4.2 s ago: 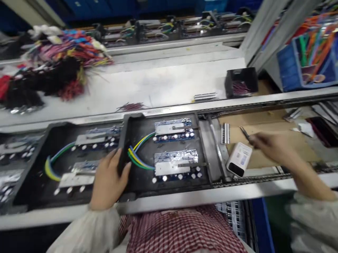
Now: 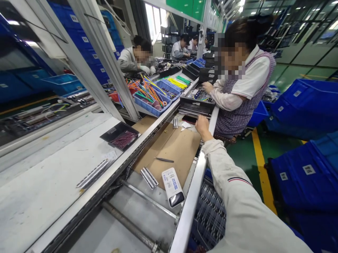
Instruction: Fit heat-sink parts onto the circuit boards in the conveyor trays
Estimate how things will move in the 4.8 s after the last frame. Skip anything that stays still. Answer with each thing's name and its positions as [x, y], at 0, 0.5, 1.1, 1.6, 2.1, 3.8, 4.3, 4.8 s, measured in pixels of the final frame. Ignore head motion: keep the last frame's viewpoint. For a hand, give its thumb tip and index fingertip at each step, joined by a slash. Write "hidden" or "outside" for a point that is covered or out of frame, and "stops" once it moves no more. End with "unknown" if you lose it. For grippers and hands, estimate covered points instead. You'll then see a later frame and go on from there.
black tray with circuit boards and white labels: [200, 98] [202, 100] [181, 128] [148, 193] outside outside stops
right hand: [194, 120]/[197, 116] [201, 118]/[204, 112] [186, 150]/[192, 150] [179, 156]/[183, 154] [150, 207]/[167, 204] [19, 252]/[25, 236] outside outside

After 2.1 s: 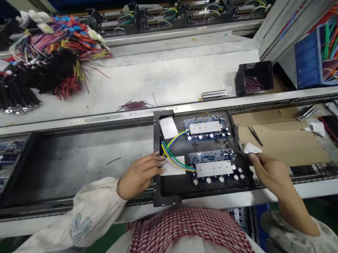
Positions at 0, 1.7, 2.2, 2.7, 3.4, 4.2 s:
black tray with circuit boards and white labels: [201, 153] [180, 158] stops
short maroon wires: hidden [135, 102] [149, 106] [174, 113] [178, 113] [179, 118]
left hand: [153, 168]/[165, 173] [135, 100]/[133, 100] unknown
right hand: [249, 155]/[256, 167] [190, 101]/[190, 95] [189, 126]/[192, 116] [174, 142]/[181, 112] [182, 120]/[182, 119] [182, 121]/[181, 122]

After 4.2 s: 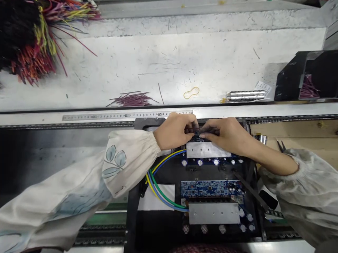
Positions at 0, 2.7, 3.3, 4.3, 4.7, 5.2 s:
short maroon wires: [196, 129] [190, 184] [195, 182] [194, 186] hidden hidden
right hand: [201, 134]/[200, 135] [187, 203]/[192, 197] [198, 193]/[195, 192] [198, 196]/[196, 194] [200, 199]/[197, 200] [201, 196]/[199, 202]

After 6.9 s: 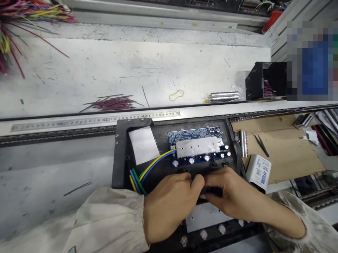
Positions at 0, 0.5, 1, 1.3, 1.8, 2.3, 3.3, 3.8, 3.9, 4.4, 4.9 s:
black tray with circuit boards and white labels: [182, 179] [182, 179] [182, 179] [182, 179] [177, 187] [83, 242] hidden hidden hidden hidden hidden
black tweezers: [262, 145] [262, 145] [262, 145] [262, 145] [262, 145] [262, 145] [262, 145] [262, 145] [262, 145] [267, 147] [252, 133]
short maroon wires: hidden hidden [145, 93] [137, 88] [137, 88] [137, 88] [137, 88] [137, 88] [137, 88] [137, 88] hidden
left hand: [180, 199]/[196, 198] [183, 134]/[187, 135] [139, 85]/[141, 83] [141, 122]/[139, 104] [112, 247]/[98, 203] outside outside [75, 135]/[87, 122] [154, 112]/[153, 110] [234, 130]/[227, 128] [239, 139]/[250, 141]
right hand: [208, 195]/[201, 199] [206, 194]/[201, 198] [203, 193]/[201, 198] [224, 190]/[211, 182] [249, 219]/[247, 201] [167, 243]/[186, 221] outside unknown

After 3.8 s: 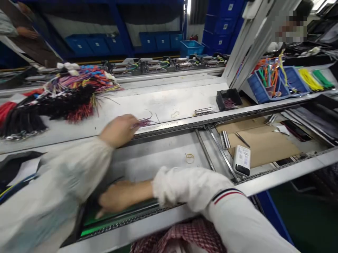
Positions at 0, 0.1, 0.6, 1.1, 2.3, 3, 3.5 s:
black tray with circuit boards and loose leads: hidden hidden outside outside outside outside [297, 121]
black tweezers: [242, 139] [242, 139] [245, 139] [233, 132] [235, 130] [236, 130] [248, 134]
left hand: [137, 128]/[136, 127] [163, 120]/[162, 121] [209, 126]/[207, 127] [220, 135]/[229, 136] [223, 134]/[229, 137] [222, 133]/[230, 135] [216, 131]/[226, 132]

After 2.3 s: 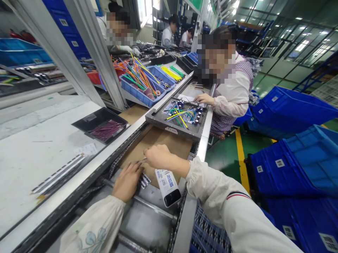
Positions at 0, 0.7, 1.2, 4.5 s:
black tray with circuit boards and loose leads: [180, 116] [180, 116] [180, 117] outside
black tweezers: [143, 160] [143, 160] [156, 156] hidden
left hand: [133, 175]/[145, 168] [130, 177]/[143, 166] [113, 189]/[131, 174] outside
right hand: [146, 161]/[148, 158] [146, 161]/[148, 157] [176, 131]/[181, 125] outside

